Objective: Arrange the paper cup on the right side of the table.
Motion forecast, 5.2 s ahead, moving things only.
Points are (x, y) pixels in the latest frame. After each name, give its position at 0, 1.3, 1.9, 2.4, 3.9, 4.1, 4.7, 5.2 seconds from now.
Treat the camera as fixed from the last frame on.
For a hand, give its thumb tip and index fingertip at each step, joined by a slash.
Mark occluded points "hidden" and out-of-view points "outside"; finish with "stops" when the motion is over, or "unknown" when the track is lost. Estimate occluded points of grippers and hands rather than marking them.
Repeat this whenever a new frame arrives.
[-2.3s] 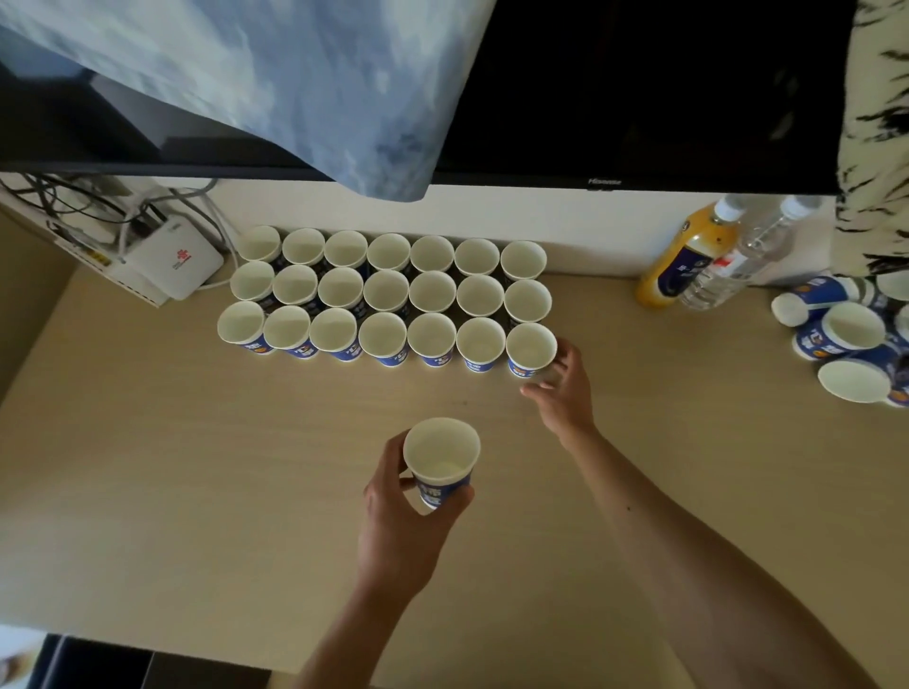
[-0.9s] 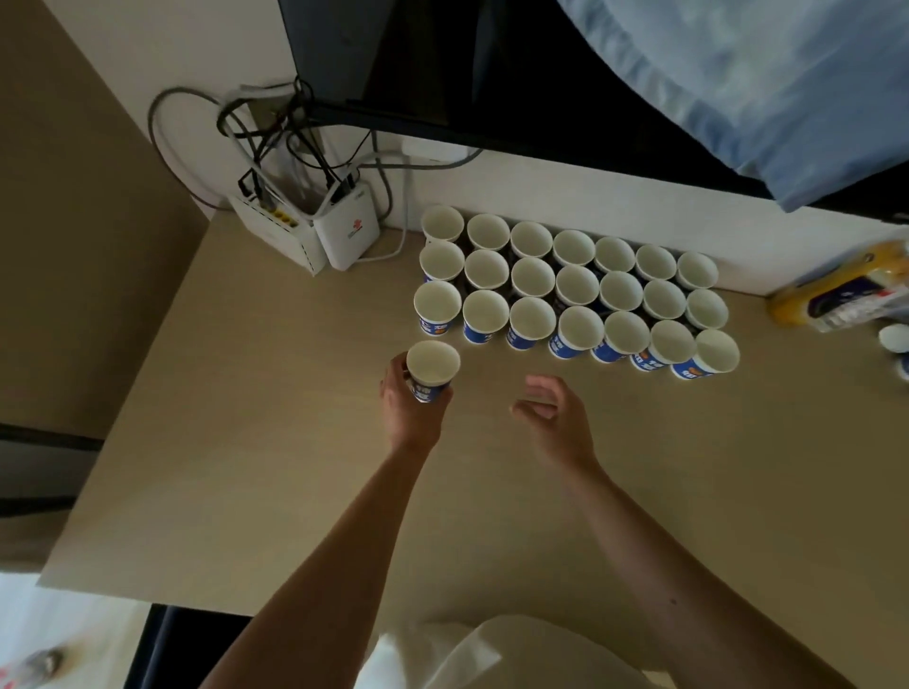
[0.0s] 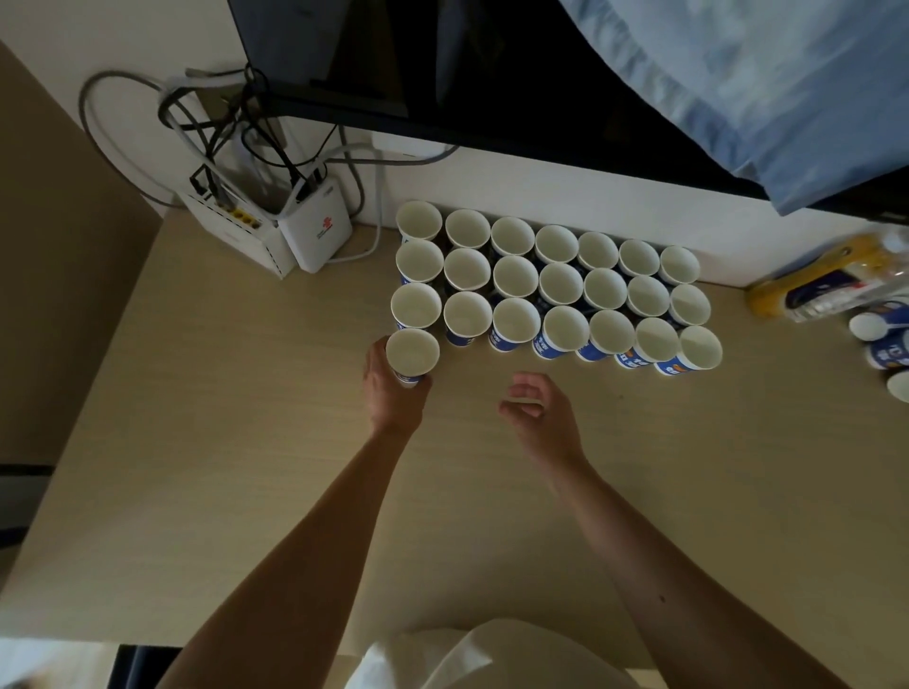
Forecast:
left hand: (429, 379)/(395, 345) outside outside outside outside outside outside outside
right hand: (497, 402)/(511, 377) outside outside outside outside outside outside outside

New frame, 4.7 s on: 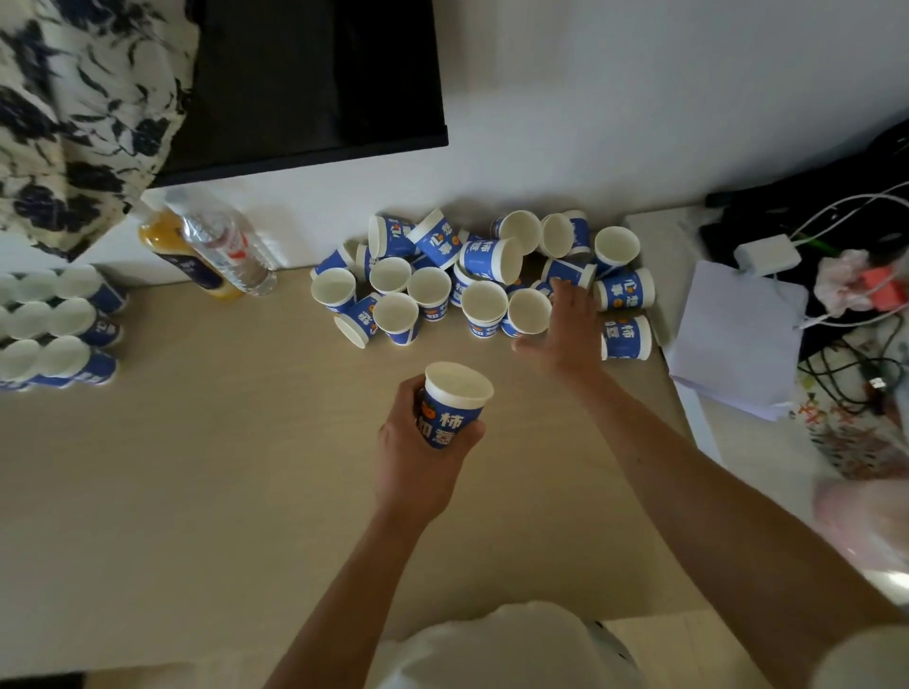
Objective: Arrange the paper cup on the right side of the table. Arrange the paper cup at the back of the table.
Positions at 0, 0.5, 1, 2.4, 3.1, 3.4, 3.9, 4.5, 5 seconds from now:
blue and white paper cup: (450, 403) (408, 423) (214, 528) outside outside outside outside outside outside
blue and white paper cup: (527, 314) (527, 325) (408, 433) outside outside outside outside stops
left hand: (482, 427)/(440, 379) (439, 450)/(393, 406) (258, 551)/(194, 515) outside outside outside outside outside outside
right hand: (512, 344)/(554, 288) (510, 344)/(538, 301) (383, 454)/(418, 405) outside outside outside outside outside outside

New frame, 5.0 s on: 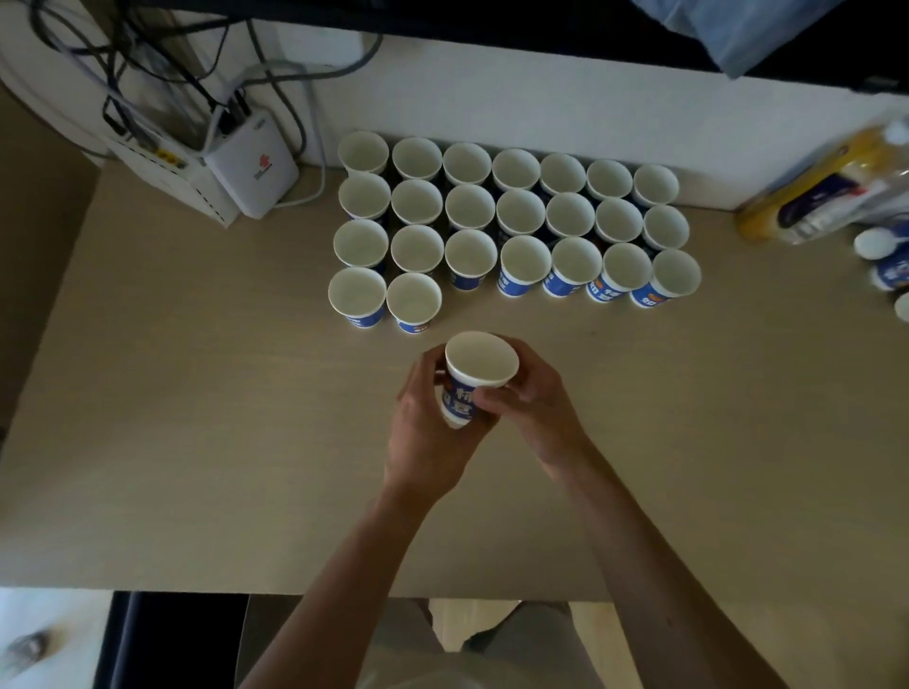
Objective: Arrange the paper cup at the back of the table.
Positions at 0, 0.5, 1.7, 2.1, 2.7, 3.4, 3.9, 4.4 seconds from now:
blue and white paper cup: (474, 376) (479, 319) (467, 311) stops
left hand: (498, 413)/(455, 352) (444, 427)/(403, 383) (616, 431)/(586, 380) outside outside outside outside outside
right hand: (475, 390)/(482, 342) (460, 338)/(490, 303) (649, 421)/(700, 399) outside outside outside outside outside

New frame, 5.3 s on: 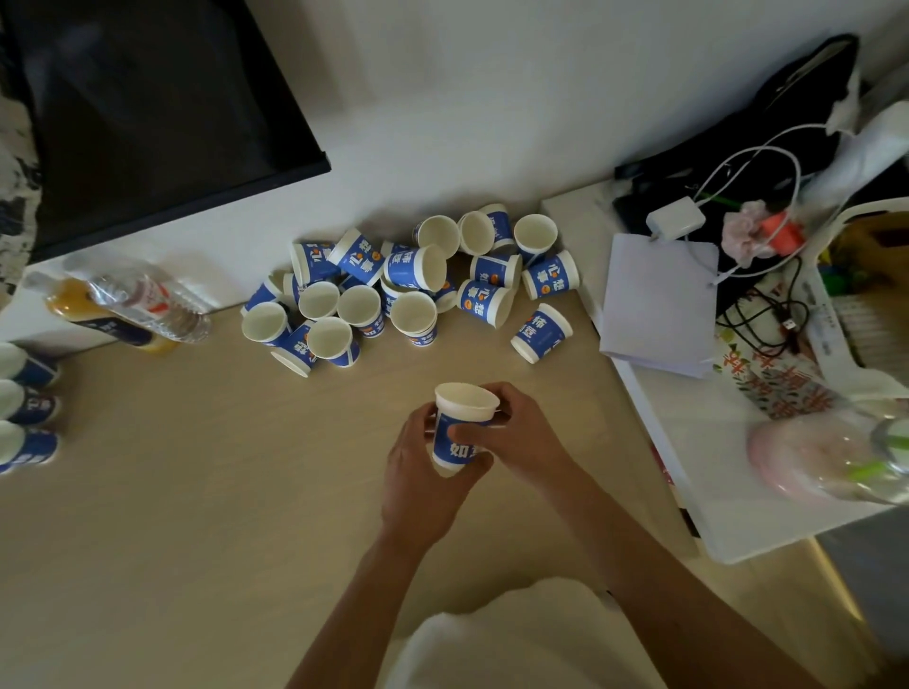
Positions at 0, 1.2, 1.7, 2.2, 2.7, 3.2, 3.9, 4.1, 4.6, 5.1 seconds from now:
blue and white paper cup: (460, 425) (386, 454) (324, 482) outside outside outside outside outside outside outside
blue and white paper cup: (541, 334) (531, 333) (434, 388) (147, 599) outside outside outside outside outside outside
left hand: (488, 460)/(449, 406) (417, 473)/(373, 443) (358, 497)/(305, 476) outside outside outside outside outside outside outside
right hand: (448, 436)/(469, 397) (517, 320)/(559, 331) (418, 413)/(442, 373) (139, 643)/(158, 561) outside outside outside outside outside outside

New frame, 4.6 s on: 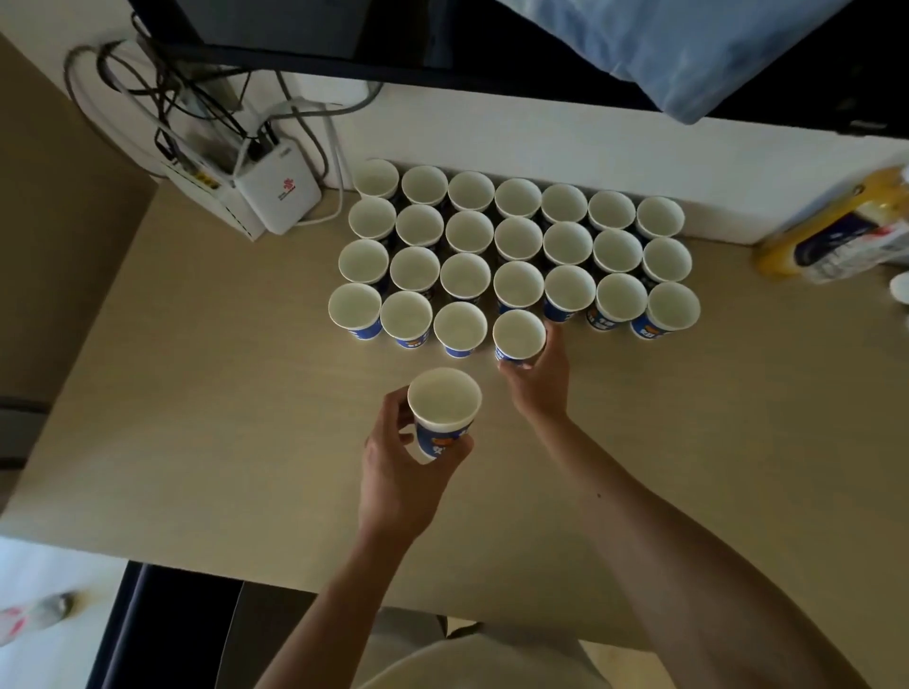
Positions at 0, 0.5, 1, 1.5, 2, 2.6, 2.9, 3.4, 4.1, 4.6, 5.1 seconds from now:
blue and white paper cup: (443, 411) (457, 408) (557, 386) (579, 354) (567, 340) stops
left hand: (467, 442)/(429, 393) (480, 439)/(446, 391) (579, 421)/(542, 366) (543, 441)/(508, 386) (518, 433)/(486, 386) (568, 451)/(545, 404) (729, 477)/(706, 421) outside outside outside outside
right hand: (501, 357)/(529, 326) (520, 377)/(565, 339) (562, 405)/(569, 364) (557, 367)/(593, 343) (547, 354)/(578, 332) (598, 420)/(647, 395) (768, 484)/(840, 470) outside outside outside outside

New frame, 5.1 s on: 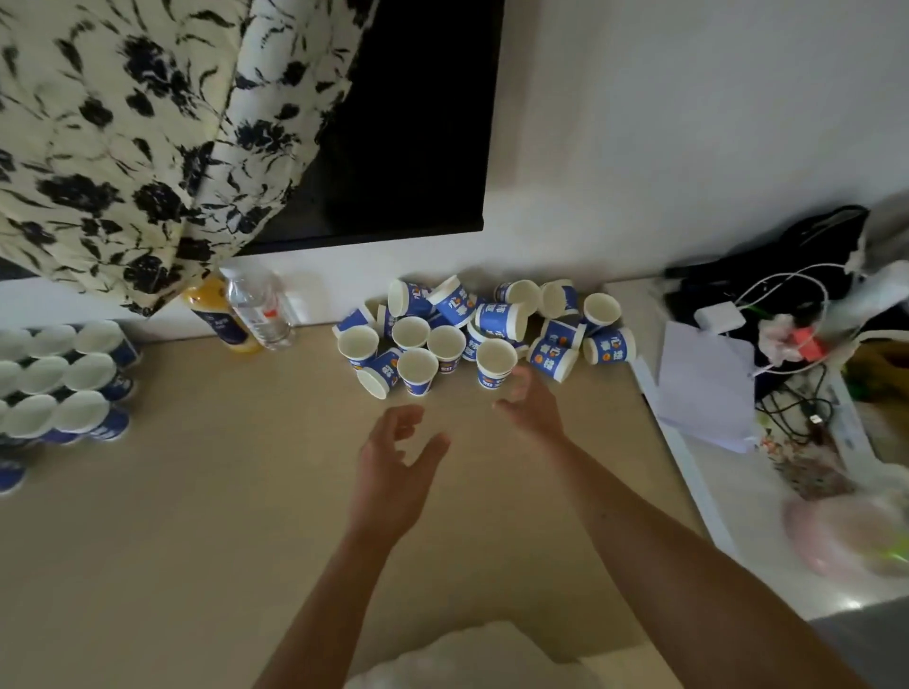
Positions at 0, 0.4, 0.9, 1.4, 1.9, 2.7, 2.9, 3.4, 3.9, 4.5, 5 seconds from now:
blue and white paper cup: (494, 364) (495, 364) (501, 382) (511, 402) (525, 417) (510, 486) (475, 495) (432, 514) (432, 509) (443, 494) (426, 512)
blue and white paper cup: (496, 358) (497, 358) (504, 376) (516, 395) (531, 410) (522, 467) (487, 477) (438, 496) (436, 489) (452, 472) (461, 434)
blue and white paper cup: hidden hidden hidden (531, 380) (531, 380) (531, 380) (531, 380) (484, 455) (500, 438) (609, 501) (609, 501)
left hand: (444, 435)/(425, 415) (460, 447)/(442, 428) (473, 461)/(455, 442) (496, 472)/(481, 455) (508, 481)/(490, 465) (541, 504)/(503, 469) (511, 511)/(470, 482) (465, 527)/(425, 502) (462, 519)/(423, 493) (478, 501)/(434, 472) (461, 527)/(419, 500)
right hand: (495, 403)/(511, 374) (511, 385)/(512, 359) (517, 394)/(520, 385) (525, 415)/(529, 408) (541, 428)/(544, 420) (546, 488)/(542, 474) (527, 486)/(528, 451) (477, 480)/(490, 443) (496, 460)/(502, 418) (460, 490)/(447, 440) (460, 451)/(454, 404)

